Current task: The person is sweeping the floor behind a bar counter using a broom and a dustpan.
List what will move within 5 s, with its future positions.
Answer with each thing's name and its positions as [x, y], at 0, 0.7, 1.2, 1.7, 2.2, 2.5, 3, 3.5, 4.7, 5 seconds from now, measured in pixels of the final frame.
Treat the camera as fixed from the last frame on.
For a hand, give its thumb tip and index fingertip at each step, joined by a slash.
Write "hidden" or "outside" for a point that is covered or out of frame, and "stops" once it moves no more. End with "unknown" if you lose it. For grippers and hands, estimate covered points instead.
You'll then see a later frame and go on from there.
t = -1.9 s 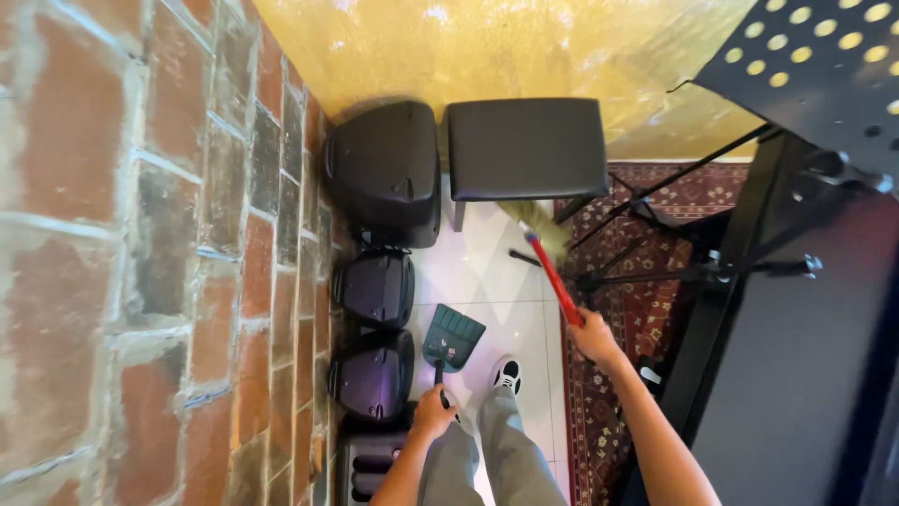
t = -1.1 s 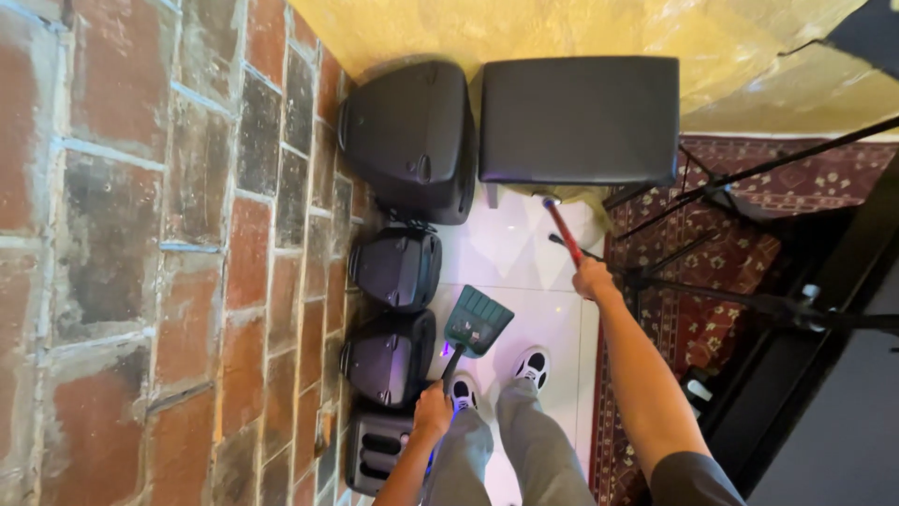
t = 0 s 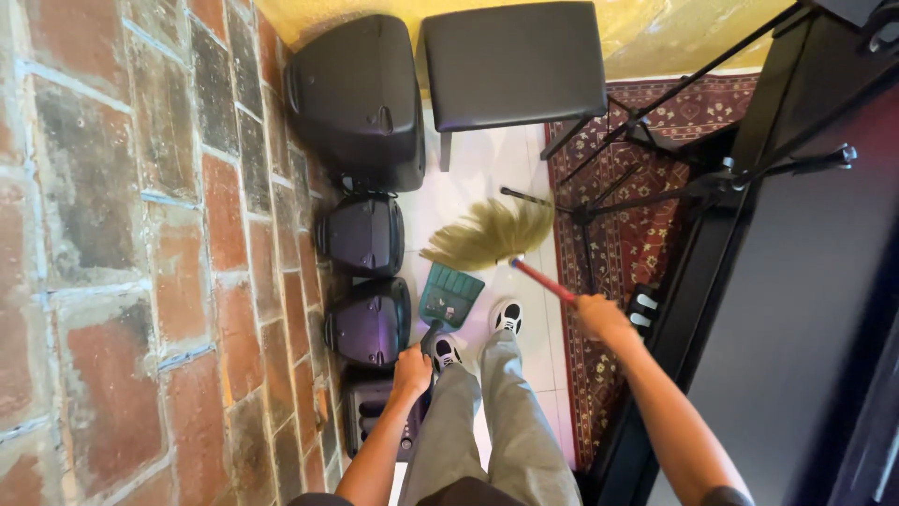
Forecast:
grass broom with red handle: [514, 261] [502, 191] [512, 266] [492, 227] [513, 241] [539, 279] [532, 164] [474, 174] [553, 194] [542, 204]
green dustpan with black handle: [447, 304] [457, 281] [456, 305] [448, 303] [458, 280] [453, 279] [454, 256] [458, 271] [449, 261] [448, 269]
left hand: [426, 353]/[421, 350] [441, 339]/[435, 333] [437, 346]/[429, 345] [434, 353]/[425, 350] [432, 346]/[421, 334] [422, 341]/[416, 333] [422, 318]/[414, 310] [422, 333]/[421, 327] [423, 345]/[413, 329] [419, 347]/[411, 333]
right hand: [577, 310]/[582, 304] [537, 253]/[540, 248] [572, 315]/[569, 308] [577, 303]/[573, 282] [551, 301]/[548, 294] [577, 307]/[576, 301] [585, 214]/[591, 207] [503, 223]/[506, 225] [626, 246]/[624, 231] [576, 281]/[582, 274]

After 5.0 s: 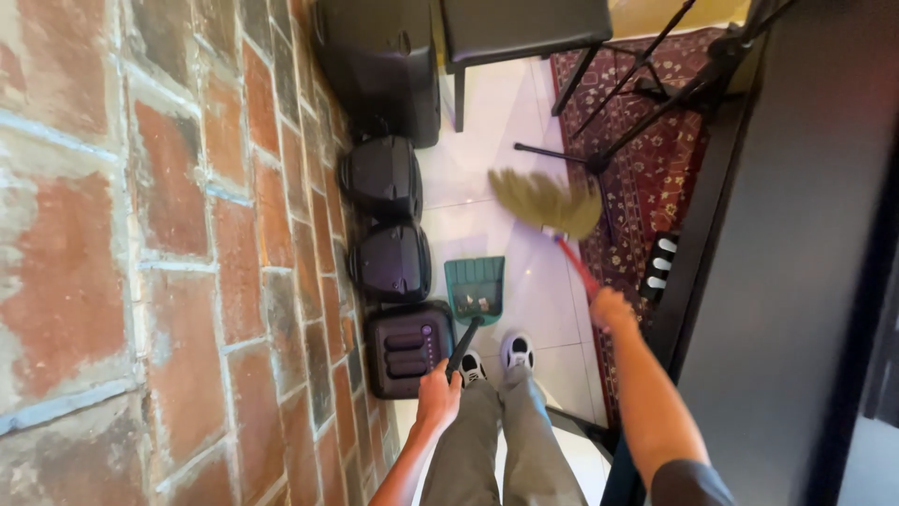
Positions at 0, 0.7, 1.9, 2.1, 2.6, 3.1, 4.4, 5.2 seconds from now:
grass broom with red handle: [556, 236] [550, 318] [524, 312] [520, 349] [580, 279] [510, 243] [529, 428] [520, 488]
green dustpan with black handle: [476, 297] [473, 314] [485, 383] [479, 406] [512, 387] [472, 449] outside outside
left hand: [456, 370]/[448, 358] [452, 381]/[446, 372] [452, 484]/[447, 462] [444, 504]/[437, 483] outside outside outside outside
right hand: [599, 302]/[604, 296] [608, 337]/[604, 334] [538, 371]/[544, 354] [540, 383]/[538, 369] [648, 325]/[657, 306] [541, 304]/[546, 299] outside/[566, 504] outside

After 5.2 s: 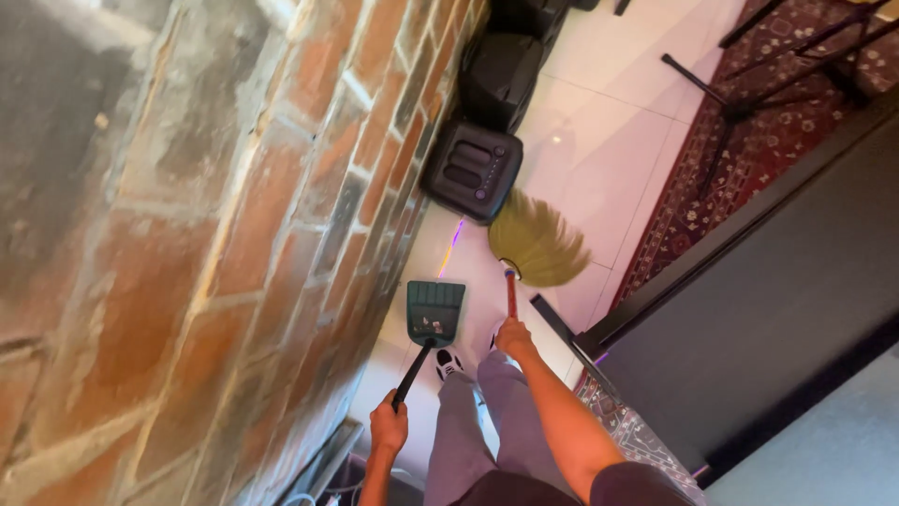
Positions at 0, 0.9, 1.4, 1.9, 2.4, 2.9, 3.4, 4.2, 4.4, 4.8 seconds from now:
grass broom with red handle: [510, 271] [445, 319] [441, 253] [454, 288] [431, 269] [447, 311] [392, 290] [426, 372] [403, 332] [444, 321]
green dustpan with black handle: [433, 319] [403, 362] [387, 343] [400, 369] [408, 372] [410, 388] [428, 413] [431, 427] [446, 437] [439, 442]
left hand: [401, 402]/[392, 388] [383, 434]/[376, 419] [383, 422]/[378, 410] [408, 437]/[398, 428] [428, 448]/[418, 441] [438, 465]/[428, 458] [456, 481]/[445, 475] [460, 493]/[449, 485] [469, 493]/[464, 488] [467, 494]/[463, 486]
right hand: [498, 334]/[508, 329] [486, 367]/[485, 356] [472, 310]/[481, 311] [495, 319]/[497, 308] [477, 300]/[478, 291] [493, 309]/[494, 304] [454, 282]/[454, 276] [504, 354]/[488, 342] [474, 319]/[464, 309] [487, 308]/[486, 299]

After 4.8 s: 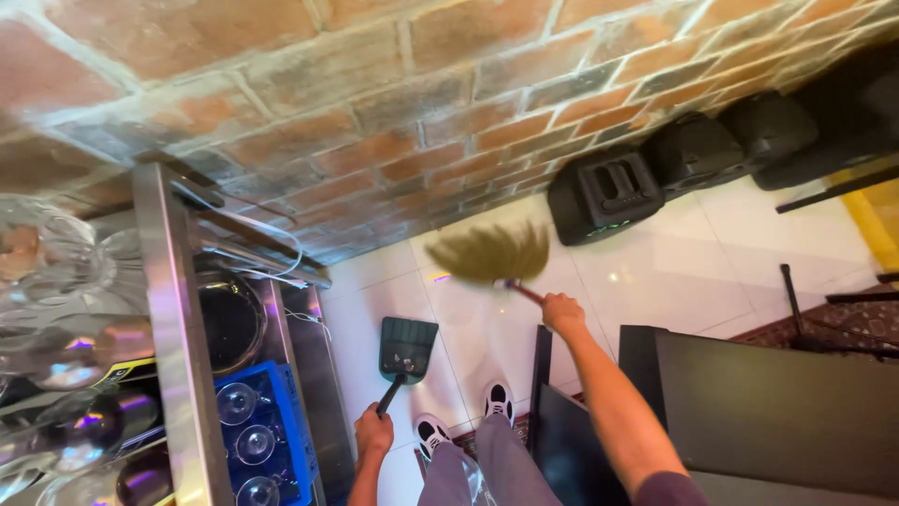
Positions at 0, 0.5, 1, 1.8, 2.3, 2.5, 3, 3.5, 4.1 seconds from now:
grass broom with red handle: [510, 284] [508, 237] [505, 259] [503, 259] [503, 252] [494, 277] [427, 264] [463, 290] [426, 266]
right hand: [552, 307]/[553, 302] [581, 267]/[578, 266] [586, 288]/[577, 278] [584, 296]/[575, 282] [545, 294]/[547, 293] [550, 312]/[551, 307] [499, 301]/[490, 293] [495, 317]/[500, 322] [492, 312]/[494, 305]

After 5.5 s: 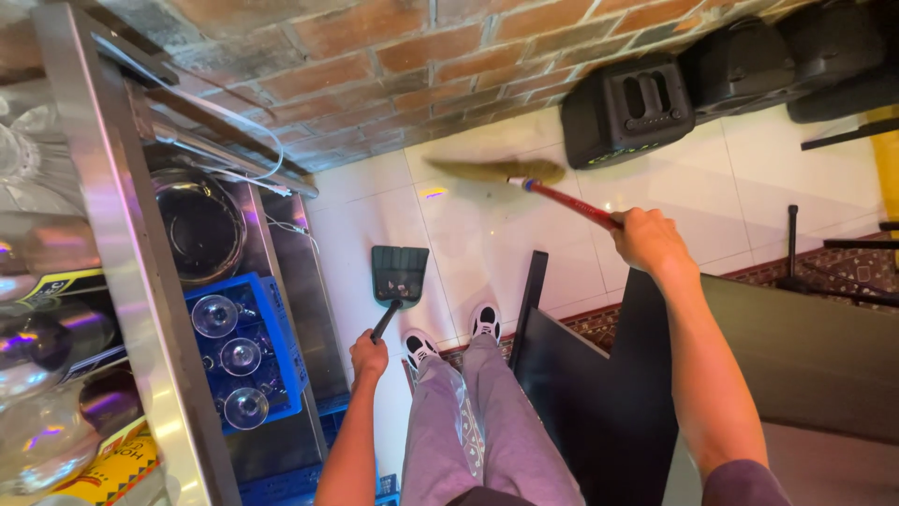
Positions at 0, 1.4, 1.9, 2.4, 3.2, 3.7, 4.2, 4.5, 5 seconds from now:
grass broom with red handle: [527, 184] [513, 206] [535, 155] [501, 211] [542, 193] [450, 285] [474, 259] [531, 217] [460, 310]
green dustpan with black handle: [398, 281] [408, 278] [407, 281] [407, 281] [419, 278] [420, 288] [420, 283] [420, 285] [412, 307]
left hand: [378, 338]/[370, 328] [390, 331]/[387, 328] [388, 334]/[386, 329] [389, 334]/[387, 332] [384, 321]/[382, 311] [395, 317]/[394, 310] [394, 322]/[390, 315] [393, 327]/[390, 322] [390, 331]/[386, 327]
right hand: [614, 232]/[609, 218] [617, 249]/[612, 235] [580, 221]/[583, 210] [557, 270]/[552, 259] [599, 260]/[599, 250] [504, 345]/[508, 339] [579, 336]/[578, 318] [583, 292]/[583, 281] [530, 358]/[528, 353]

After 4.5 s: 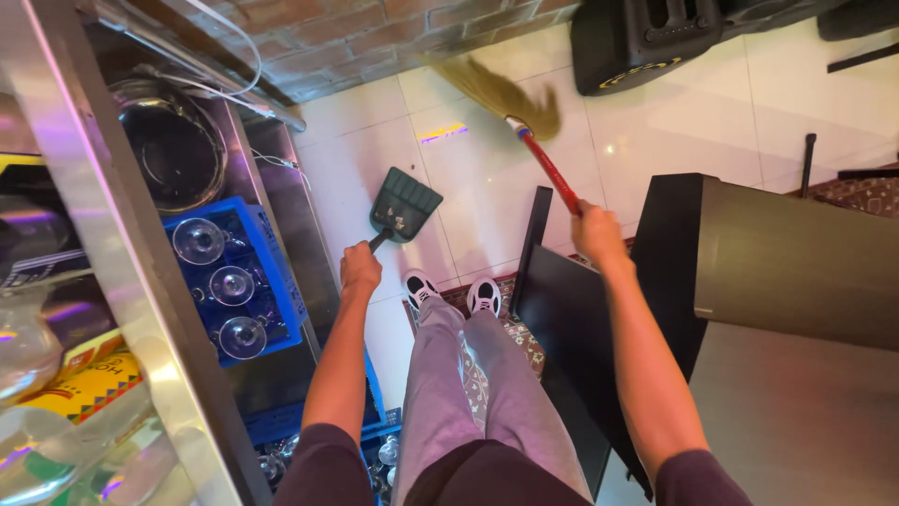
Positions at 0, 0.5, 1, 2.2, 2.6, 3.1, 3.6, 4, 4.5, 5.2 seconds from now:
grass broom with red handle: [521, 131] [443, 238] [476, 181] [406, 266] [378, 277] [434, 141] [395, 232] [374, 246] [380, 100] [378, 258]
green dustpan with black handle: [400, 212] [393, 237] [396, 217] [364, 277] [361, 284] [345, 286] [349, 286] [350, 280] [351, 288] [364, 315]
left hand: [372, 257]/[369, 252] [370, 262]/[366, 257] [367, 269]/[364, 263] [342, 322]/[338, 315] [341, 337]/[338, 331] [341, 342]/[336, 342] [339, 343]/[336, 341] [344, 343]/[341, 343] [360, 357]/[356, 361] [362, 377]/[361, 379]
right hand: [575, 214]/[576, 204] [517, 287]/[515, 283] [607, 252]/[605, 231] [457, 327]/[460, 318] [491, 326]/[492, 310] [504, 195]/[507, 188] [441, 283]/[446, 284] [478, 255]/[469, 242] [457, 129]/[458, 120] [439, 287]/[439, 283]

